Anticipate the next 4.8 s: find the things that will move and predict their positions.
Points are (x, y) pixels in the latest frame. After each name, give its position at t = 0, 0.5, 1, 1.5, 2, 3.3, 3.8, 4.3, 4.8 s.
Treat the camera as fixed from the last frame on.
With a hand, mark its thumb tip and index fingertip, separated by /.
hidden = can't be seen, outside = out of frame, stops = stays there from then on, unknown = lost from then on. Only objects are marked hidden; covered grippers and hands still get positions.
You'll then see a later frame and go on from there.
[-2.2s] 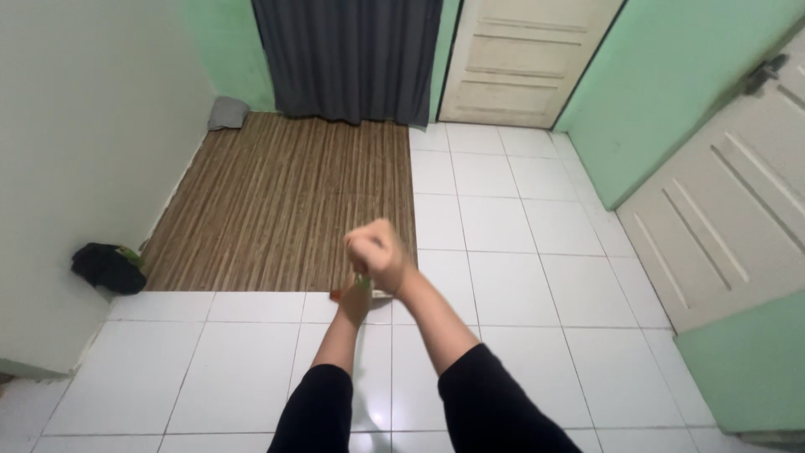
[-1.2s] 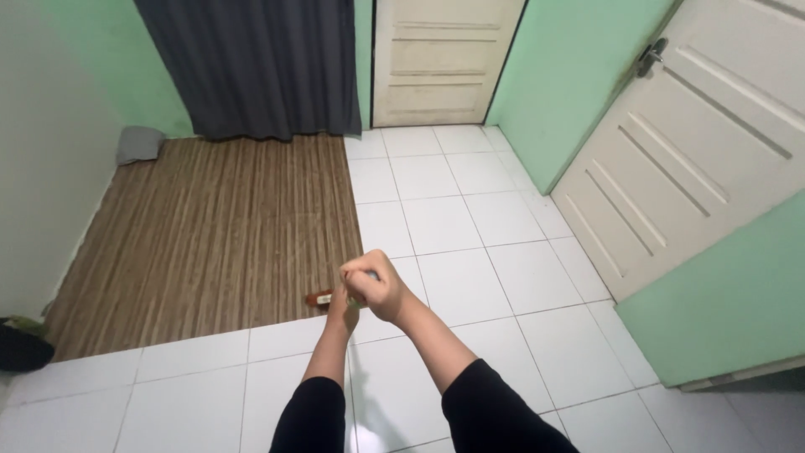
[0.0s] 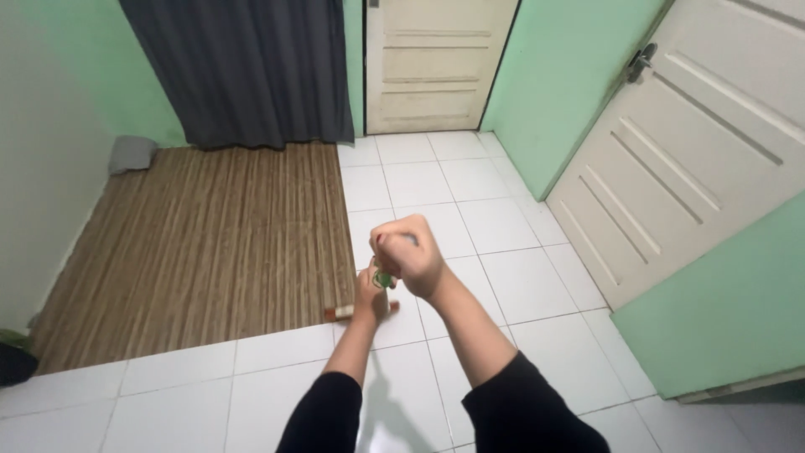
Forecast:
broom with red bristles and green handle: (382, 281) (387, 281) (419, 250) (435, 238) (456, 230) (468, 226) (492, 205) (521, 199) (537, 221)
left hand: (383, 265)/(393, 275) (385, 258)/(398, 271) (411, 248)/(415, 259) (427, 227)/(432, 239) (445, 224)/(450, 235) (460, 222)/(459, 226) (463, 209)/(482, 234) (487, 197)/(497, 207) (509, 219)/(513, 225)
right hand: (388, 240)/(400, 265) (392, 241)/(403, 259) (426, 186)/(445, 209) (452, 194)/(461, 211) (481, 172)/(489, 192) (496, 185)/(499, 200) (516, 137)/(531, 157) (565, 146)/(572, 167) (580, 178)/(591, 193)

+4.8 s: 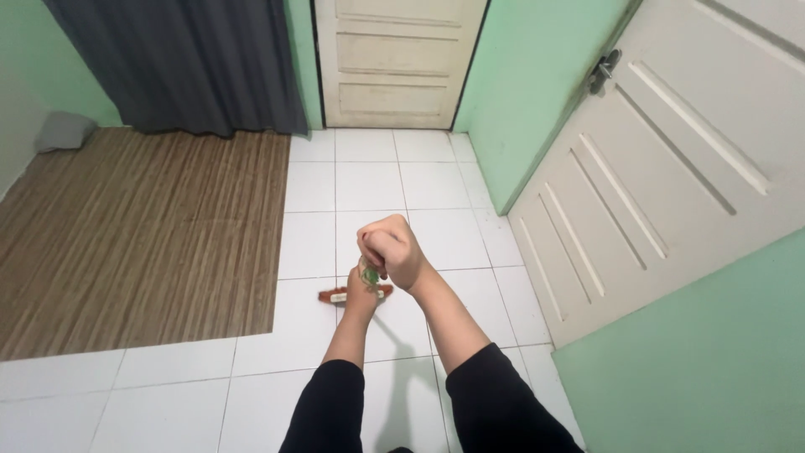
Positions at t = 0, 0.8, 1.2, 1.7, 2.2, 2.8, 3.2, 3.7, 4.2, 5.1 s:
broom with red bristles and green handle: (371, 276) (412, 258) (424, 244) (461, 231) (478, 224) (485, 245) (495, 247) (495, 229) (518, 188) (510, 207)
left hand: (374, 260)/(382, 267) (392, 253)/(412, 278) (409, 227)/(425, 239) (441, 228)/(451, 240) (451, 219)/(466, 237) (480, 256)/(470, 243) (472, 242)/(481, 258) (477, 220)/(477, 224) (482, 191)/(499, 215) (491, 200)/(493, 204)
right hand: (372, 242)/(386, 263) (421, 189)/(441, 220) (445, 204)/(454, 225) (487, 174)/(504, 196) (516, 170)/(527, 196) (526, 198)/(535, 216) (528, 193)/(544, 217) (538, 190)/(544, 208) (554, 123)/(569, 145) (548, 168)/(554, 180)

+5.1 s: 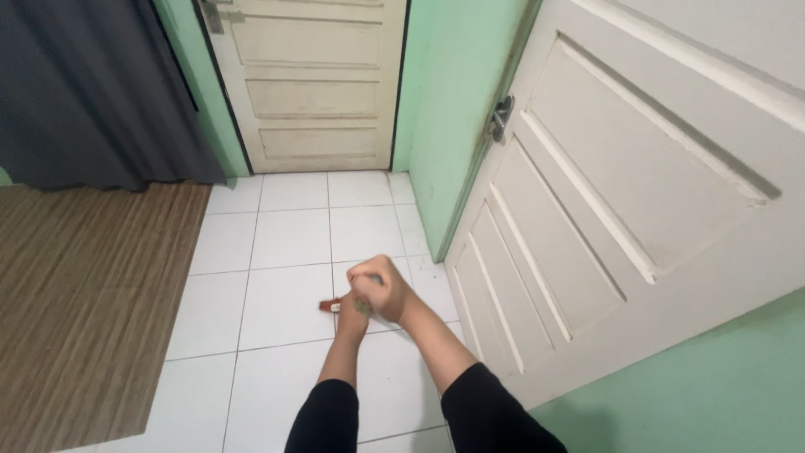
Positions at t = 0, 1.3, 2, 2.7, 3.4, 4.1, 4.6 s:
broom with red bristles and green handle: (362, 306) (386, 322) (397, 312) (415, 348) (451, 350) (467, 377) (475, 390)
left hand: (366, 282)/(374, 284) (394, 301)/(400, 302) (383, 292)/(404, 310) (416, 323)/(425, 327) (432, 324)/(449, 351) (461, 340)/(459, 333) (458, 345)/(476, 356)
right hand: (361, 283)/(373, 296) (384, 295)/(389, 310) (405, 255)/(412, 290) (428, 322)/(438, 350) (481, 297)/(486, 336) (512, 367)/(494, 368) (517, 389)/(519, 409)

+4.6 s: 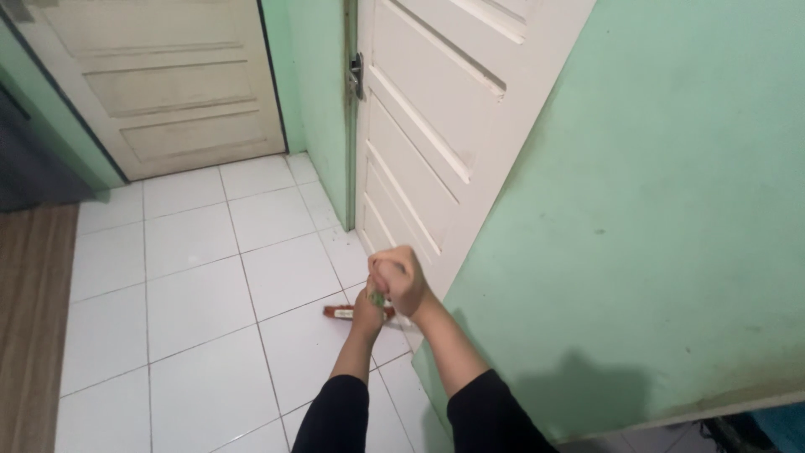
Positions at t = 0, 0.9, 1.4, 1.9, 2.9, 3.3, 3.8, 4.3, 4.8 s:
broom with red bristles and green handle: (377, 298) (394, 304) (372, 340) (393, 330) (340, 378) (335, 369) (289, 404) (286, 412) outside
left hand: (370, 275)/(390, 282) (391, 285)/(405, 293) (379, 311)/(387, 317) (381, 315)/(400, 340) (343, 331)/(360, 346) (328, 339)/(352, 355) (316, 362)/(316, 355) (308, 359)/(320, 374) (288, 417)/(305, 427)
right hand: (382, 270)/(390, 287) (406, 265)/(398, 272) (370, 310)/(377, 327) (399, 256)/(411, 298) (322, 368)/(341, 397) (309, 312)/(330, 361) (262, 419)/(280, 441) (228, 422)/(267, 434) outside

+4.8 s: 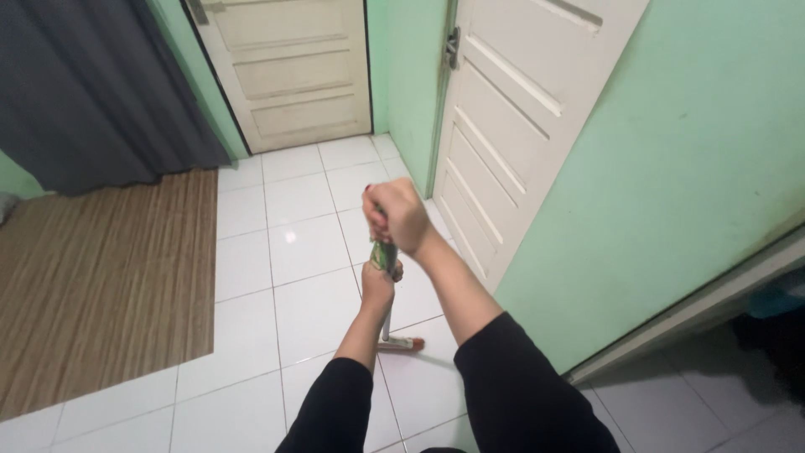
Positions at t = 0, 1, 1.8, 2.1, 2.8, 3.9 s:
broom with red bristles and green handle: (382, 259) (362, 284) (331, 295) (329, 280) (284, 325) (247, 315)
left hand: (386, 259)/(397, 266) (371, 276)/(378, 286) (344, 275)/(352, 272) (343, 269)/(354, 284) (313, 299)/(314, 302) (268, 302)/(284, 296)
right hand: (374, 186)/(389, 220) (348, 226)/(366, 260) (317, 270)/(331, 285) (307, 230)/(326, 253) (251, 314)/(272, 333) (186, 268)/(209, 297)

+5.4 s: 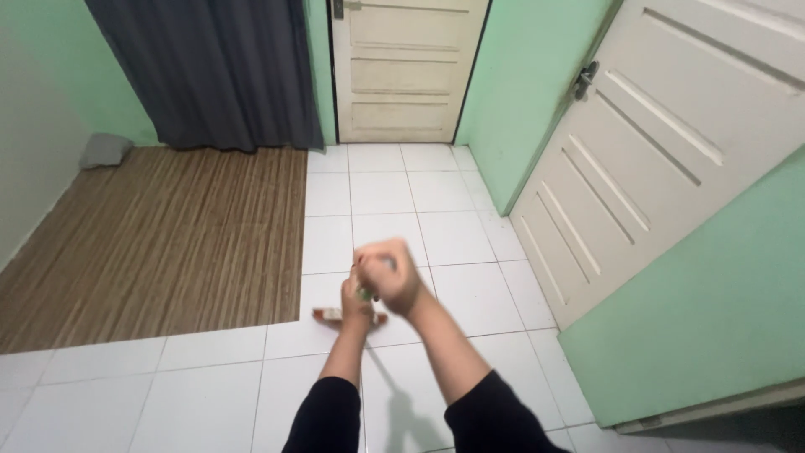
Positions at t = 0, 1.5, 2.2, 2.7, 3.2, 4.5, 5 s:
broom with red bristles and green handle: (364, 292) (343, 322) (252, 324) (246, 337) (248, 316) (218, 355) (209, 406)
left hand: (354, 265)/(376, 273) (333, 305)/(357, 333) (279, 286)/(294, 304) (271, 295)/(286, 313) (253, 294)/(281, 317) (228, 322)/(263, 348) (243, 347)/(261, 368)
right hand: (369, 262)/(379, 284) (331, 252)/(345, 286) (209, 300)/(224, 326) (215, 304)/(227, 326) (213, 260)/(227, 294) (151, 299)/(174, 343) (152, 400)/(165, 436)

